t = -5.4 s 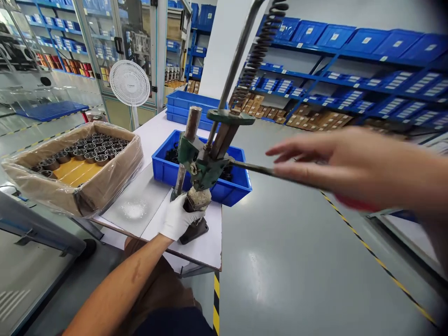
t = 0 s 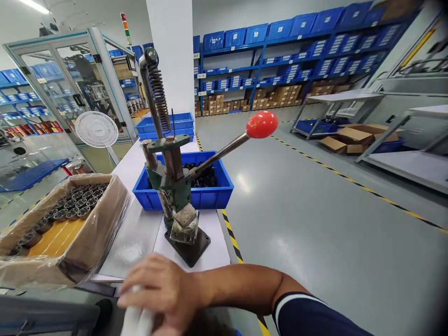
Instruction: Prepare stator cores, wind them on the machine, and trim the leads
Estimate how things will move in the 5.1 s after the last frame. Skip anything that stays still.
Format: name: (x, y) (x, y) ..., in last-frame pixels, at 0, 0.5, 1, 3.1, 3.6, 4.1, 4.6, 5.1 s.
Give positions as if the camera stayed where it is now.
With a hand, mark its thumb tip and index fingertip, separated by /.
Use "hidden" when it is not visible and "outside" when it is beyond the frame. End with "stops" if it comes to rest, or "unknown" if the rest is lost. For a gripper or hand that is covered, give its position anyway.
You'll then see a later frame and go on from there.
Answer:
press lever with red knob: (234, 145) (234, 145) (234, 145) (234, 145) (234, 145) (234, 145) (234, 185) (216, 208)
metal stator core: hidden (136, 253) (101, 330) hidden hidden (160, 235) (182, 228) (183, 233)
left hand: (158, 258)/(150, 243) (146, 255)/(133, 245) outside/(104, 291) unknown
right hand: outside/(127, 308) (200, 166)/(204, 168) (202, 165)/(205, 170) outside outside/(112, 312) unknown

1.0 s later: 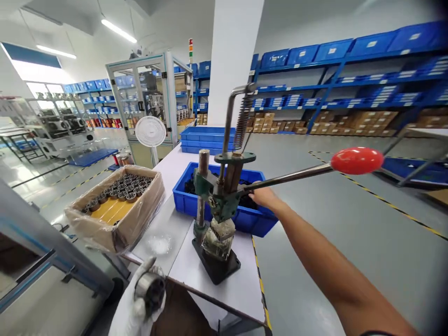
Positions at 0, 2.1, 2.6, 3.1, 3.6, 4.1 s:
press lever with red knob: (308, 173) (308, 173) (308, 173) (308, 173) (298, 209) (260, 227)
metal stator core: (150, 288) hidden hidden (196, 233) (218, 235) (218, 240)
right hand: (253, 179)/(255, 185) outside outside/(164, 278) unknown

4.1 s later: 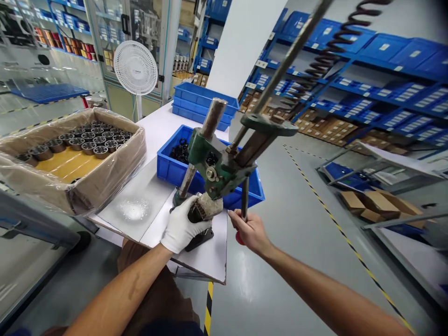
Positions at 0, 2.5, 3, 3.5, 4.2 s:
press lever with red knob: (244, 205) (335, 155) stops
metal stator core: hidden hidden (38, 135) (77, 249) (91, 332)
black plastic end cap: hidden hidden hidden (272, 203) outside

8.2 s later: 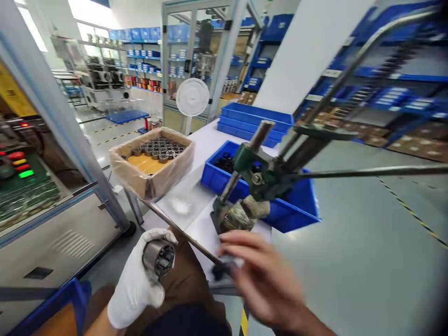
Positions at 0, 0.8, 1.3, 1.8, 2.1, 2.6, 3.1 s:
press lever with red knob: (378, 172) (378, 172) (378, 172) (378, 172) (378, 172) (378, 172) (348, 214)
metal stator core: (159, 258) (159, 269) (164, 278) (179, 210) (183, 192) (236, 209) (242, 211)
left hand: (160, 300)/(162, 237) (181, 300)/(166, 247) (186, 283)/(185, 252) (186, 244)/(188, 228) (190, 199)/(186, 189) (240, 220)/(241, 196) (253, 221)/(247, 199)

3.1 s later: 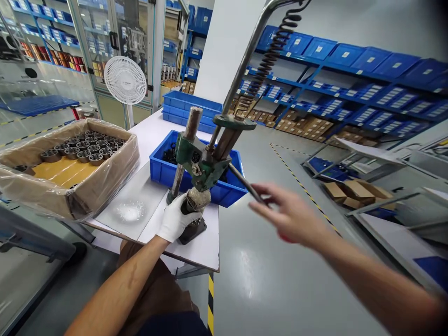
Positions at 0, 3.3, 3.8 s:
press lever with red knob: (258, 197) (296, 141) (296, 141)
metal stator core: hidden (93, 230) (108, 300)
black plastic end cap: hidden (247, 173) (123, 304)
left hand: (199, 213)/(192, 192) (61, 230)/(88, 211) (131, 323)/(120, 246)
right hand: (246, 199)/(244, 188) (238, 171)/(233, 169) (135, 314)/(114, 302)

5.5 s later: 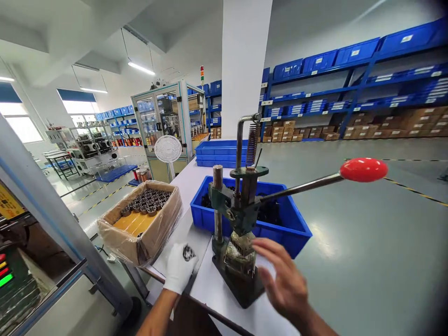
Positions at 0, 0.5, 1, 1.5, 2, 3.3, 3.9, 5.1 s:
press lever with red knob: (318, 183) (318, 183) (318, 183) (318, 183) (318, 183) (318, 183) (318, 183) (318, 241)
metal stator core: (188, 253) (173, 305) (161, 324) outside outside outside (187, 270) (239, 252)
black plastic end cap: hidden hidden hidden (294, 252) (188, 332) hidden hidden hidden
left hand: (197, 261)/(192, 247) (187, 312)/(176, 280) (147, 327)/(162, 288) (169, 321)/(174, 300) outside/(175, 305) outside/(183, 317) (197, 280)/(185, 259) (255, 263)/(242, 240)

